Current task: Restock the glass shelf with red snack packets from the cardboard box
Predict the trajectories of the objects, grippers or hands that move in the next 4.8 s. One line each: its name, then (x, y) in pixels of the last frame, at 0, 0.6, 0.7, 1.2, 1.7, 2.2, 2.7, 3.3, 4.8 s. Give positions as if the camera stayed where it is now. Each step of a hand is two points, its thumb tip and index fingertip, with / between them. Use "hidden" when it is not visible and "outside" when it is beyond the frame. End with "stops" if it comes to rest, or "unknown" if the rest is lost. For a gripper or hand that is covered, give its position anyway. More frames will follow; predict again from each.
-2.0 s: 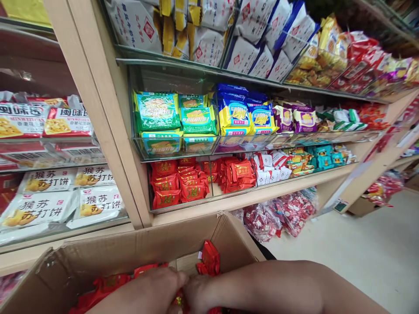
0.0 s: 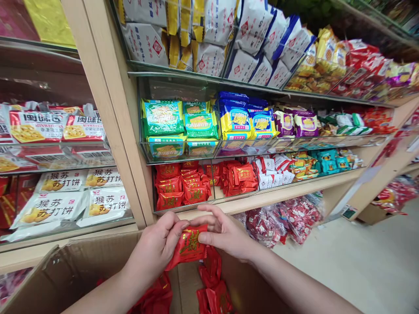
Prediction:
left hand: (184, 223)/(177, 236) (202, 258)/(209, 246) (204, 271)/(215, 257) (191, 251)/(199, 249) (185, 249)/(193, 246) (177, 223)/(179, 203) (173, 215)/(173, 192) (173, 222)/(175, 196) (174, 200)/(171, 181)
right hand: (200, 243)/(199, 215) (199, 173)/(196, 170) (199, 173)/(195, 170) (187, 168)/(191, 167) (180, 186)/(174, 175) (170, 178)/(170, 171) (168, 168)/(176, 167) (169, 168)/(180, 172) (178, 170)/(182, 168)

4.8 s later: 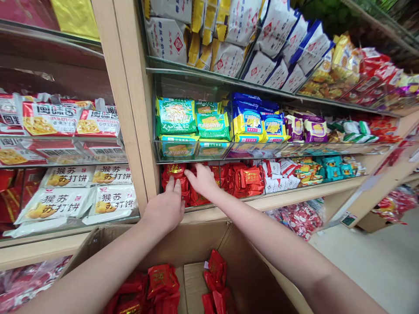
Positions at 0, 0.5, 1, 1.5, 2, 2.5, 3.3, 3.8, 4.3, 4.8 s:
red snack packet with gold print: hidden hidden hidden (206, 241) (215, 231) (209, 229) (196, 169) (193, 169) (195, 167) (199, 168)
left hand: (182, 199)/(178, 179) (197, 254)/(199, 235) (195, 255)/(198, 240) (217, 244)/(207, 232) (209, 226)/(199, 217) (194, 221)/(193, 230) (211, 263)/(213, 271) (209, 275)/(210, 287) (209, 282)/(207, 297) outside
right hand: (187, 169)/(190, 167) (214, 295)/(201, 273) (204, 313)/(207, 313) (206, 218)/(208, 225) (221, 202)/(220, 212) (219, 209)/(218, 211) (205, 172)/(197, 172) (199, 169)/(195, 169) (204, 173)/(199, 170) unknown

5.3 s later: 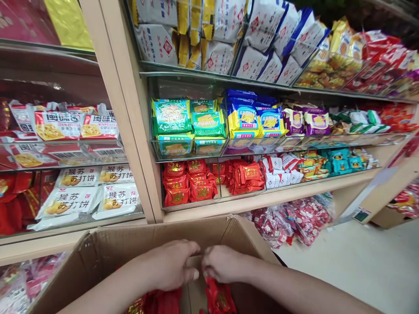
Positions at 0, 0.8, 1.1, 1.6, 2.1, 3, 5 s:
red snack packet with gold print: (211, 283) (208, 234) (203, 228) (215, 222) (203, 238) (205, 246) hidden
left hand: (196, 273)/(201, 251) (211, 232)/(207, 232) (193, 214)/(194, 220) (187, 209)/(193, 225) (205, 229)/(196, 208) (205, 239)/(205, 237) outside/(218, 309)
right hand: (208, 274)/(209, 276) (214, 208)/(214, 221) (216, 208)/(214, 213) (225, 213)/(222, 216) (217, 240)/(218, 214) (213, 236)/(208, 225) (207, 179)/(204, 177)

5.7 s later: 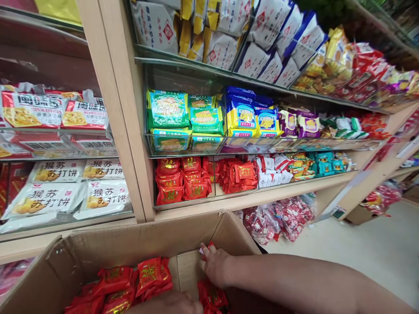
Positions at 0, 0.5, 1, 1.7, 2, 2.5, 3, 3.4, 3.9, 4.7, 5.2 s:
red snack packet with gold print: (205, 258) (197, 265) (198, 225) (198, 224) (177, 208) (197, 233) (198, 209) (193, 166) stops
right hand: (220, 276)/(204, 265) (202, 282)/(208, 278) (209, 207)/(199, 219) (215, 203)/(209, 214) (220, 197)/(215, 198) (209, 238)/(195, 231) (204, 210)/(205, 198) (205, 170)/(202, 161) (202, 167)/(198, 166) outside (207, 303)/(213, 305)

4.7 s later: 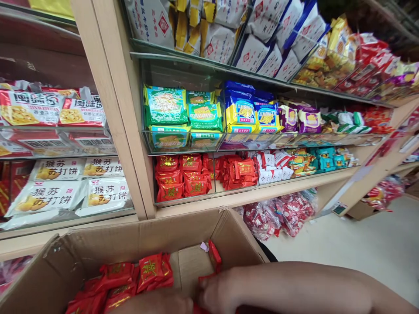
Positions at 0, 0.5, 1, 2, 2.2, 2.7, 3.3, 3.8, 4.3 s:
red snack packet with gold print: hidden (203, 304) (201, 221) (183, 224) (184, 221) (187, 231) (193, 227) (210, 165) (207, 166)
left hand: outside (193, 302)/(197, 275) (202, 212)/(193, 210) (165, 196)/(179, 208) (170, 189)/(182, 205) (189, 229)/(184, 209) (198, 224)/(184, 199) (199, 238)/(197, 228) (201, 244)/(202, 234)
right hand: outside/(217, 312) (209, 297)/(214, 299) (207, 199)/(210, 213) (199, 205)/(197, 213) (204, 203)/(199, 210) (188, 260)/(191, 256) (198, 225)/(201, 210) (211, 165)/(212, 162) (208, 168)/(209, 163)

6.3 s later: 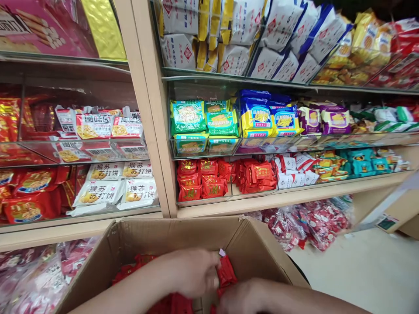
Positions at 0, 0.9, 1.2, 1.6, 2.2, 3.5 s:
left hand: (218, 279)/(220, 269) (207, 205)/(207, 214) (202, 202)/(199, 215) (201, 202)/(199, 213) (203, 207)/(202, 217) (216, 268)/(215, 279)
right hand: outside (219, 202)/(222, 209) (223, 199)/(225, 209) (229, 196)/(223, 206) (219, 220)/(224, 209) (192, 176)/(193, 162)

